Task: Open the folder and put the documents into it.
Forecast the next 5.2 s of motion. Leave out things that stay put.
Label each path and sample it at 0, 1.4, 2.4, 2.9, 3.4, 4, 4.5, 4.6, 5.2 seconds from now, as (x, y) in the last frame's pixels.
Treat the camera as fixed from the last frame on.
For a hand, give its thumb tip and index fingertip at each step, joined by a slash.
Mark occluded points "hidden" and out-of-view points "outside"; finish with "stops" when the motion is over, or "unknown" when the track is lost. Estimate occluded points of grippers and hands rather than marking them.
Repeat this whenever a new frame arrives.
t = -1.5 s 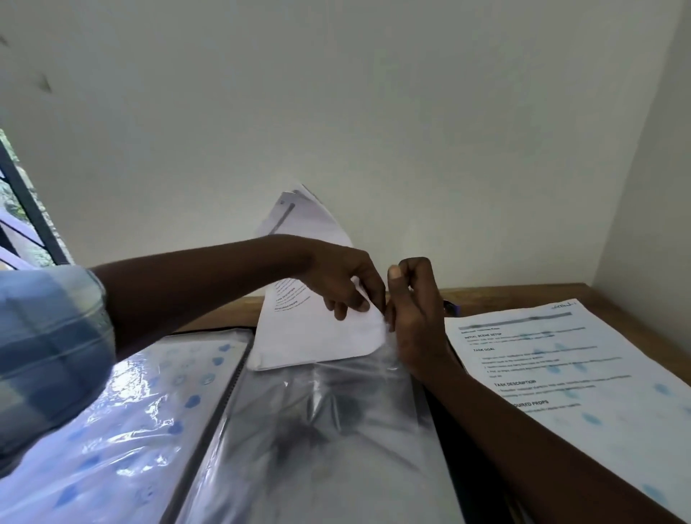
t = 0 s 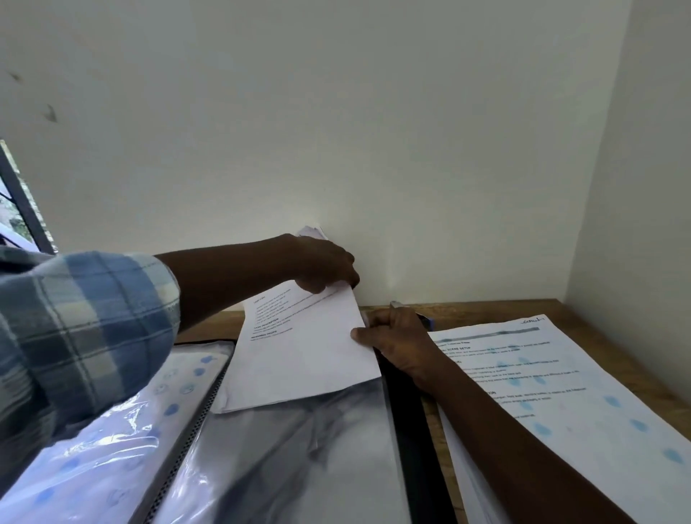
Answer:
white printed document: (302, 330) (294, 433) (207, 497) (162, 481) (116, 464) stops
blue-spotted printed document: (567, 416) (567, 416) (567, 416) (567, 416) (567, 416) (548, 449) (548, 394) (541, 353) (513, 266)
black zip folder with plastic sleeves: (205, 438) (205, 438) (180, 511) (195, 488) (234, 442) stops
left hand: (324, 277)/(346, 287) (336, 306)/(322, 323) (208, 326)/(204, 255) unknown
right hand: (353, 333)/(350, 329) (356, 329)/(358, 337) (287, 279)/(252, 336) outside/(128, 447) (200, 437)/(216, 387) (558, 367)/(609, 373) (595, 317)/(590, 318) (607, 292)/(604, 286) (600, 271)/(629, 249)

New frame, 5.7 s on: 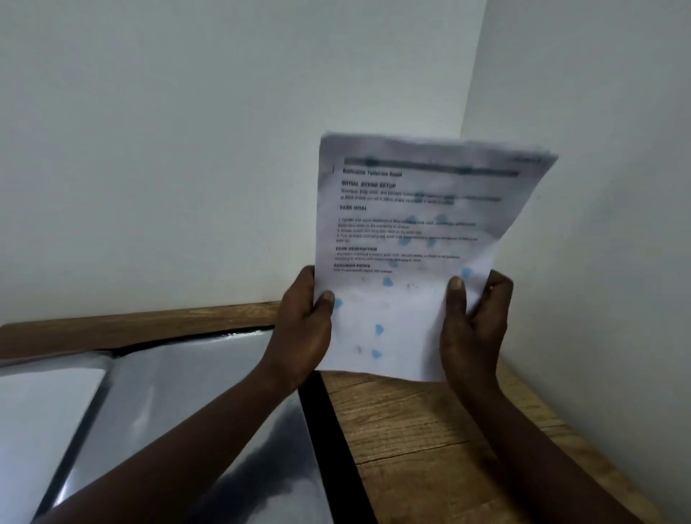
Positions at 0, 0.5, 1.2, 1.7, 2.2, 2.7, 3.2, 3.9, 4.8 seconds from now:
blue-spotted printed document: (405, 259) (151, 206) (33, 215) (74, 227) (132, 270) (126, 275) (142, 284) (170, 301) (188, 315)
black zip folder with plastic sleeves: (130, 432) (130, 432) (130, 432) (102, 473) (98, 480) (98, 487) (66, 497) stops
left hand: (324, 292)/(339, 274) (132, 270)/(152, 255) (93, 287)/(93, 270) (137, 301)/(138, 280) (140, 329)/(146, 323) (110, 336)/(111, 332) (181, 289)/(215, 237) (230, 310)/(251, 321) (226, 276)/(242, 284)
right hand: (458, 280)/(472, 273) (302, 235)/(265, 255) (160, 366)/(166, 355) (187, 344)/(194, 340) (242, 323)/(229, 315) (244, 297)/(259, 272) (243, 300)/(239, 285) (259, 268)/(262, 277) (260, 325)/(262, 329)

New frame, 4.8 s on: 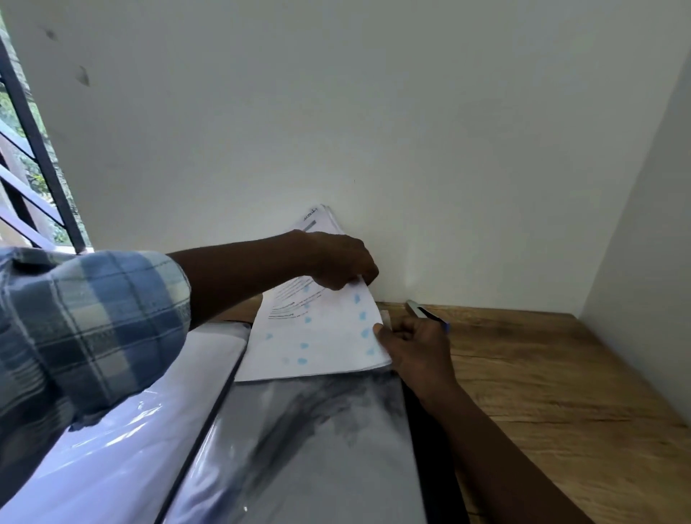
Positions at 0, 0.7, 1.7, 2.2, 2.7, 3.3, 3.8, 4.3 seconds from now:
blue-spotted printed document: (313, 308) (314, 384) (300, 472) outside outside outside hidden hidden
black zip folder with plastic sleeves: (221, 427) (221, 427) (221, 427) (221, 427) (222, 439) (321, 417) (331, 424) (294, 377)
left hand: (347, 273)/(360, 282) (351, 292)/(363, 304) (351, 344)/(362, 297) (132, 436)/(126, 374) outside outside outside outside/(327, 445)
right hand: (374, 326)/(375, 330) (374, 322)/(379, 335) (381, 321)/(381, 329) (203, 435)/(224, 384) outside/(127, 493) outside outside (410, 507)/(430, 471)

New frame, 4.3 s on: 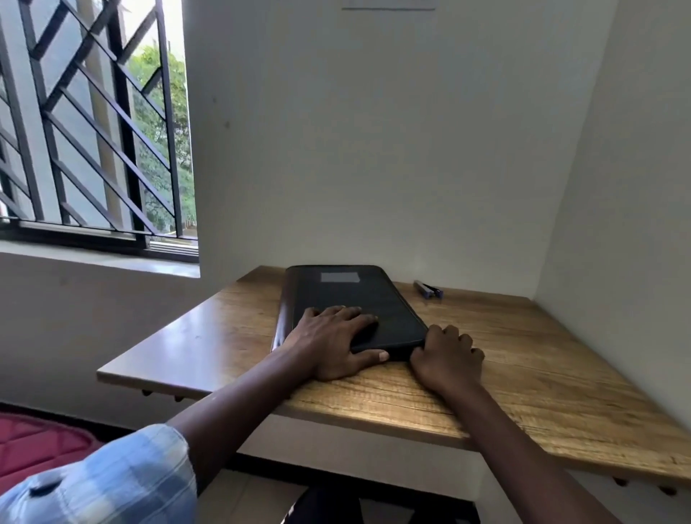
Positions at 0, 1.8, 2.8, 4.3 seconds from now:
black zip folder with plastic sleeves: (343, 308) (352, 307) (342, 310) (329, 314)
left hand: (387, 351)/(376, 313) (309, 324)/(311, 323) (397, 318)/(385, 297) (379, 334)/(379, 321)
right hand: (418, 344)/(428, 337) (300, 352)/(307, 354) (396, 354)/(400, 356) (400, 333)/(394, 334)

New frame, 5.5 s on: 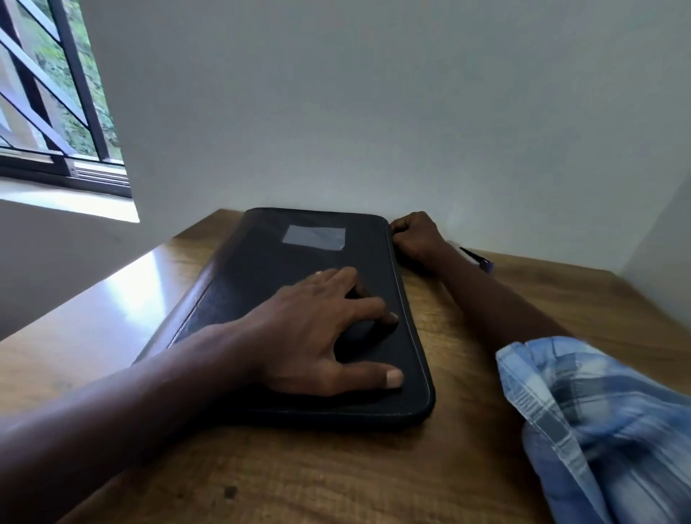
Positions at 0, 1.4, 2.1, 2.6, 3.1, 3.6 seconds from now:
black zip folder with plastic sleeves: (302, 308) (265, 356) (267, 346) (255, 356) (252, 355) (260, 316)
left hand: (397, 372)/(399, 313) (404, 305)/(389, 257) (398, 327)/(395, 267) (399, 317)/(389, 263) (379, 358)/(375, 292) (365, 293)/(339, 255)
right hand: (399, 247)/(386, 247) (430, 276)/(420, 274) (350, 248)/(341, 248) (321, 229)/(318, 231) (396, 285)/(402, 274) (400, 289)/(410, 267)

